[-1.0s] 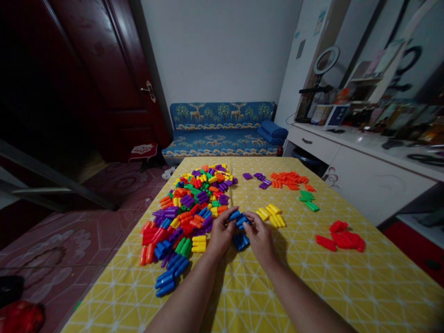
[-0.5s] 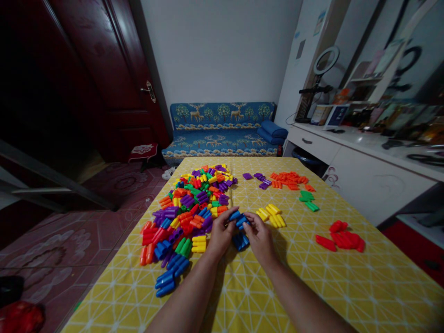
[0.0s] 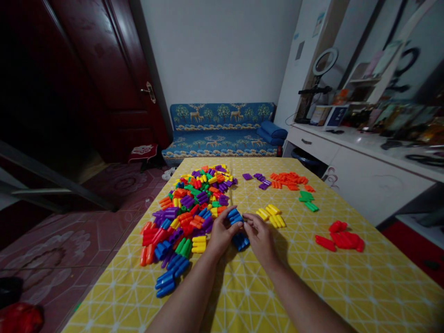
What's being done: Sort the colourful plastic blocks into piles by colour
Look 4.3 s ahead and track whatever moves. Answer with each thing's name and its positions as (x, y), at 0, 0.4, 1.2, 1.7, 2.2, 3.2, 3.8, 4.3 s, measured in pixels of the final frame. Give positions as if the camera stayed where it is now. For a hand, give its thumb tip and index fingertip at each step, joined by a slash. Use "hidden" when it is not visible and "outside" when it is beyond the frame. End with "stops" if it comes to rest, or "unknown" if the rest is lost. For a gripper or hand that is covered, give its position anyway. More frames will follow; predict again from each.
blue plastic block: (236, 220) (235, 219) (233, 220) (246, 224) (286, 253) (293, 256) stops
blue plastic block: (233, 214) (233, 213) (231, 213) (244, 219) (237, 218) (238, 218) (243, 223) (275, 234)
group of yellow blocks: (271, 216) (265, 209) (263, 201) (269, 204) stops
group of red blocks: (343, 239) (343, 239) (343, 239) (343, 239) (343, 239) (333, 228) (341, 237) (341, 237)
left hand: (244, 223)/(236, 206) (244, 223)/(237, 207) (243, 223)/(236, 207) (247, 231)/(249, 214) (240, 220)/(241, 214) (241, 220)/(240, 214) (243, 222)/(243, 218) (249, 228)/(248, 224)
right hand: (248, 222)/(244, 214) (257, 212)/(257, 203) (255, 203)/(256, 195) (243, 224)/(245, 214) (287, 239)/(283, 240) (314, 230)/(313, 210) (298, 229)/(294, 218) (271, 237)/(260, 226)

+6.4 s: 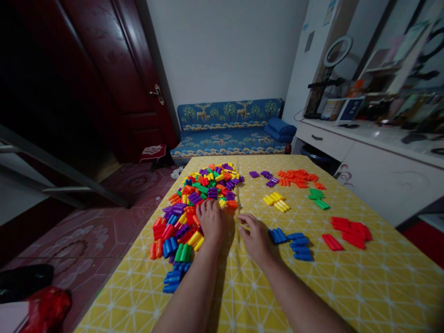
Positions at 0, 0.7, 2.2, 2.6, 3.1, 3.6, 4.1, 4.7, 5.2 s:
yellow plastic block: (222, 203) (253, 210) (265, 198) stops
yellow plastic block: (196, 240) (196, 240) (202, 229) (294, 193) (288, 201) stops
purple plastic block: hidden hidden hidden hidden hidden hidden (235, 215) (251, 199) (266, 178)
left hand: (221, 207)/(221, 203) (237, 212)/(236, 222) unknown
right hand: (242, 226)/(237, 217) (254, 208)/(254, 201) (205, 220)/(202, 215) (292, 195)/(292, 189) (263, 209)/(260, 204) (244, 226)/(238, 224) (241, 221)/(240, 213) (249, 200)/(248, 196) (239, 189)/(238, 184)

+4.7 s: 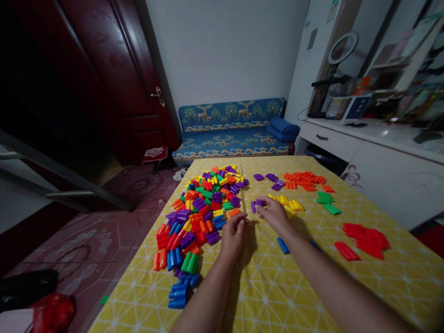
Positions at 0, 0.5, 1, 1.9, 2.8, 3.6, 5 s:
purple plastic block: (257, 204) (272, 181) stops
purple plastic block: (235, 202) (235, 202) (256, 189) (264, 185) stops
orange plastic block: (234, 213) (235, 215) (236, 218) (232, 215) (238, 219) (239, 226) (248, 247)
bunch of mixed-colour blocks: (182, 264) (182, 264) (182, 264) (182, 264) (214, 233) (218, 240) (223, 255)
red plastic block: hidden hidden hidden hidden hidden (228, 224) (237, 222)
left hand: (245, 220)/(247, 215) (236, 220)/(239, 212) (234, 222)/(239, 211) (248, 228)/(257, 223) (222, 248)/(214, 225) (229, 235)/(226, 235) (242, 229)/(241, 213)
right hand: (255, 205)/(254, 201) (245, 194)/(243, 187) (250, 190)/(254, 187) (249, 225)/(247, 213) (241, 226)/(241, 215) (242, 232)/(236, 212) (242, 222)/(242, 216)

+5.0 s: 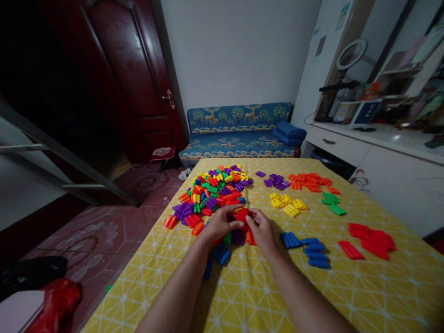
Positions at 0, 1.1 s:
red plastic block: (241, 216) (252, 213)
left hand: (246, 222)/(245, 208) (232, 217)/(237, 206)

